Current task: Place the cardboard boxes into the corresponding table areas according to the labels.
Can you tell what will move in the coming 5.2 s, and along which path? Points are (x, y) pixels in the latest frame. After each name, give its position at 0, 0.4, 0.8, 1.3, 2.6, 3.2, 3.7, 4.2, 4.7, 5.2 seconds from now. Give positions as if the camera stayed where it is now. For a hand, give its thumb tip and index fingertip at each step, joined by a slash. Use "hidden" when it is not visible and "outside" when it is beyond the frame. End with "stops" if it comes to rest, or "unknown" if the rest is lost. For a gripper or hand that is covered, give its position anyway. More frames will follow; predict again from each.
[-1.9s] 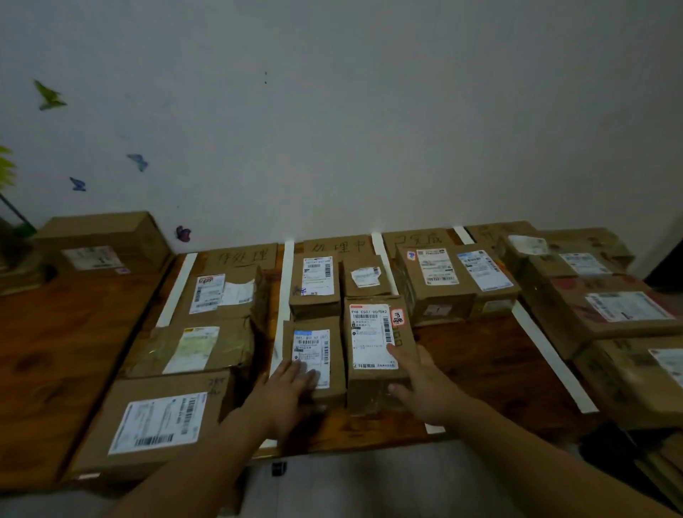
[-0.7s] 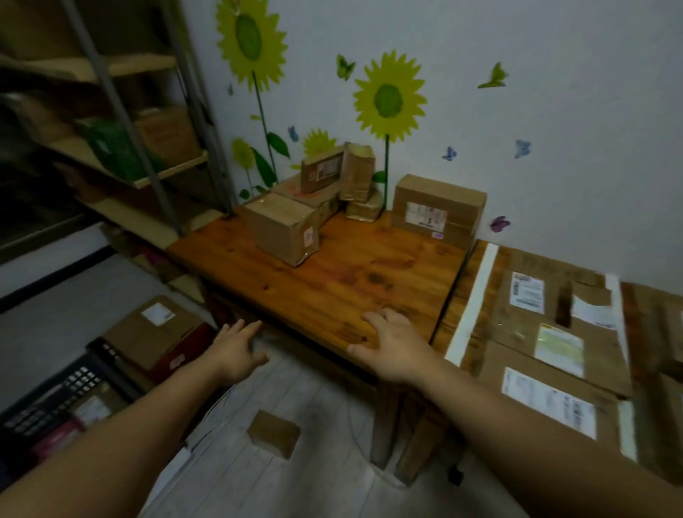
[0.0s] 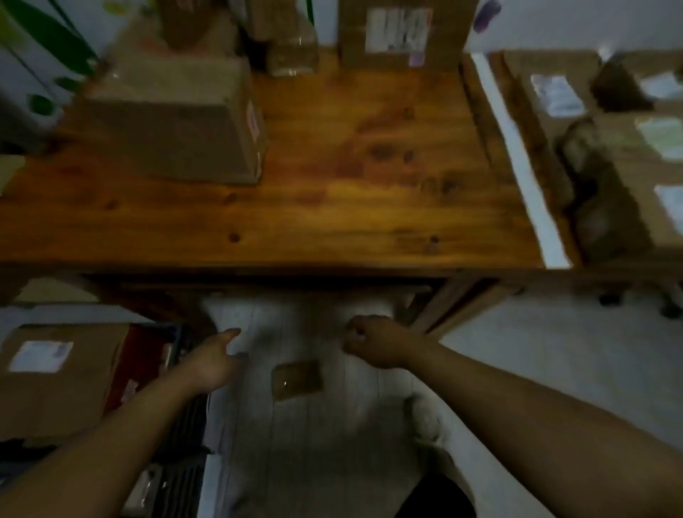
small cardboard box with handwriting and yellow-cornered label: (297, 379) (297, 379) (299, 378) (274, 418) hidden hidden hidden outside outside outside
left hand: (250, 356)/(239, 335) (260, 380)/(258, 373) (282, 373)/(280, 376) (227, 386)/(250, 401) unknown
right hand: (343, 341)/(346, 330) (309, 373)/(322, 357) (311, 379)/(320, 366) (288, 416)/(306, 387) unknown

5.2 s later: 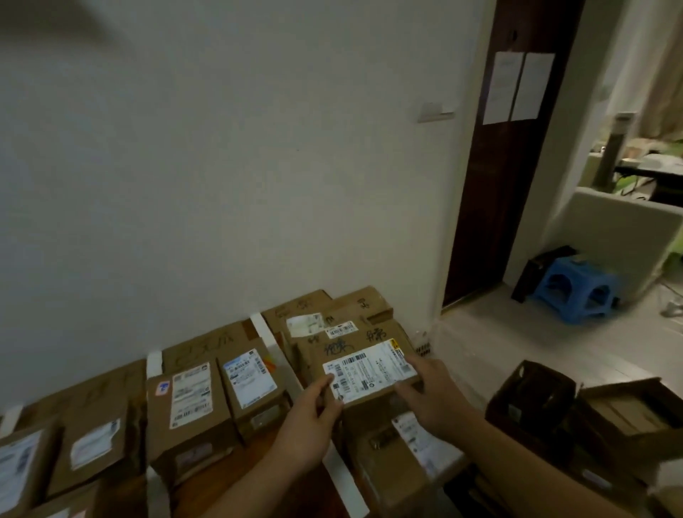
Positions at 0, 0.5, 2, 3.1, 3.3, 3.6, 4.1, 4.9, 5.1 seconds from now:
small cardboard box with handwriting and yellow-cornered label: (363, 371) (378, 351) hidden hidden hidden hidden hidden hidden hidden
left hand: (339, 394)/(333, 367) (349, 369)/(340, 355) unknown
right hand: (396, 378)/(397, 358) (392, 353)/(389, 336) outside unknown

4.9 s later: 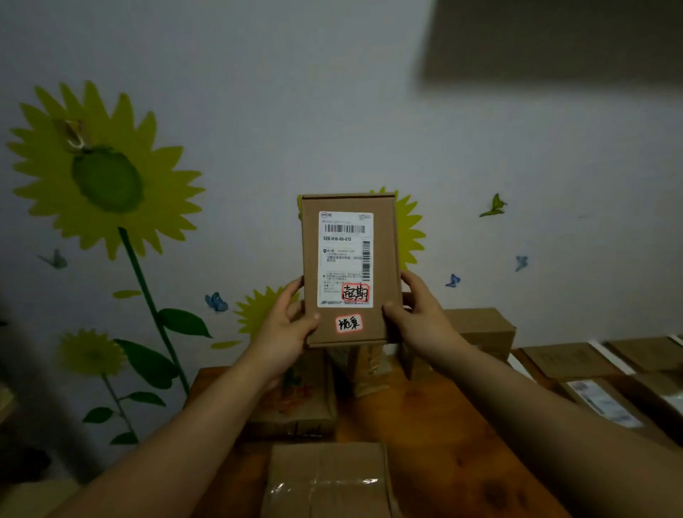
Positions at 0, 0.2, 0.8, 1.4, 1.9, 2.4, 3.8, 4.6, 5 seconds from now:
flat cardboard box with two red-bordered stickers: (350, 269) (406, 261) outside outside outside outside stops
small tape-wrapped cardboard box with greenish label: (363, 361) (363, 361) (363, 361) (363, 361) (363, 361) (363, 361) (367, 331) (413, 310) (470, 340)
left hand: (321, 311)/(306, 273) (377, 303)/(364, 265) outside outside outside (570, 429)/(518, 401) (371, 328)/(346, 298) (398, 320)/(371, 278) (429, 368)/(427, 325)
right hand: (382, 296)/(389, 265) (444, 293)/(451, 260) outside outside outside outside/(646, 400) (380, 343)/(381, 320) (426, 309)/(430, 257) (518, 314)/(517, 281)

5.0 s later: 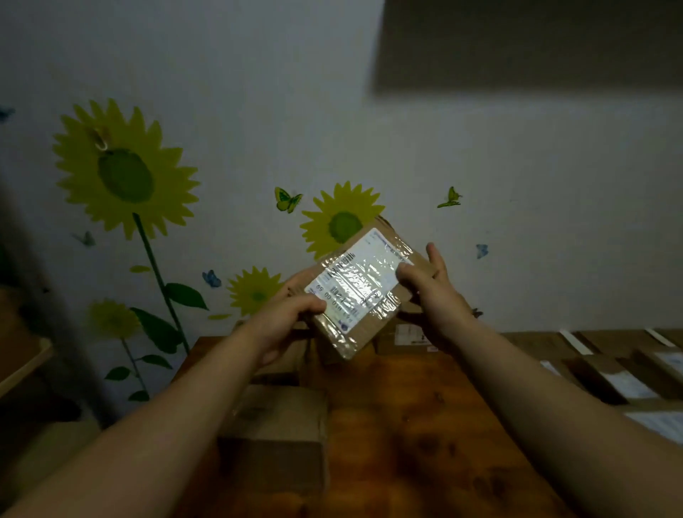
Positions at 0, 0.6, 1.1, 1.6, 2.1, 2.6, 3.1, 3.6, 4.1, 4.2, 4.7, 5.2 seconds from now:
small tape-wrapped cardboard box with greenish label: (360, 288) (514, 291) outside outside outside outside outside stops
creased cardboard box with blue-cornered label: (274, 436) (274, 436) (274, 436) (274, 436) (274, 436) (274, 436) (274, 436) (274, 436) (274, 436) (274, 436) (282, 432) (341, 420)
left hand: (323, 305)/(327, 276) (468, 276)/(427, 235) outside/(672, 343) outside outside outside outside (509, 418)/(465, 370) (345, 412)/(313, 386) (322, 409)/(290, 387) (266, 409)/(246, 403) (293, 382)/(302, 393)
right hand: (395, 269)/(411, 249) (571, 301)/(550, 294) outside outside outside outside outside (585, 419)/(547, 370) (425, 397)/(408, 363) (396, 399)/(383, 367) (317, 408)/(317, 407) (375, 382)/(379, 396)

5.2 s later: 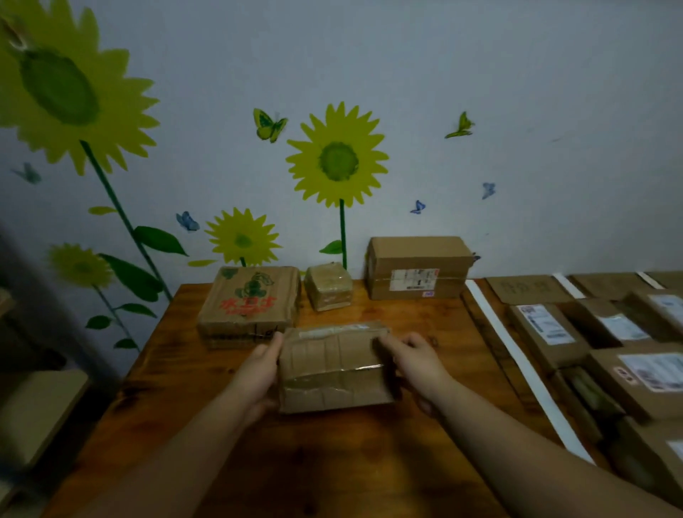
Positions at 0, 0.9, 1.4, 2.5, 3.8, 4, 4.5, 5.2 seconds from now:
creased cardboard box with blue-cornered label: (337, 368) (511, 248) outside outside outside outside outside outside
left hand: (285, 333)/(295, 345) (444, 307)/(426, 251) (666, 391)/(656, 313) outside outside outside outside outside
right hand: (376, 333)/(379, 346) (559, 285)/(571, 240) outside outside outside outside outside outside

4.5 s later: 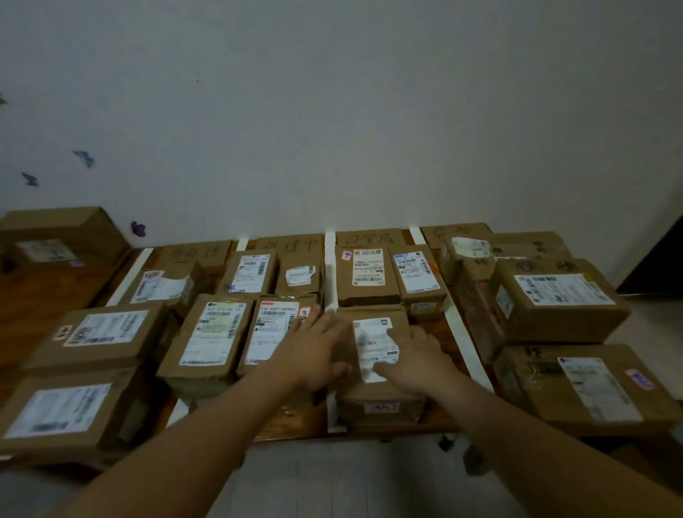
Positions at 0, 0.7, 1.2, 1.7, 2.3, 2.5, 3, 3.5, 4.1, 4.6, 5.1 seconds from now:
large cardboard box with red-cornered label and blue-lettered sticker: (62, 239) (62, 239) (62, 239) (62, 239) (74, 239) (73, 245) (52, 279) outside outside outside outside
left hand: (350, 361)/(352, 310) outside outside outside outside outside outside outside outside outside outside
right hand: (370, 361)/(384, 321) outside/(14, 289) outside outside/(21, 239) (38, 233)/(73, 213) (48, 237)/(72, 216) (31, 267)/(59, 255) outside outside outside outside

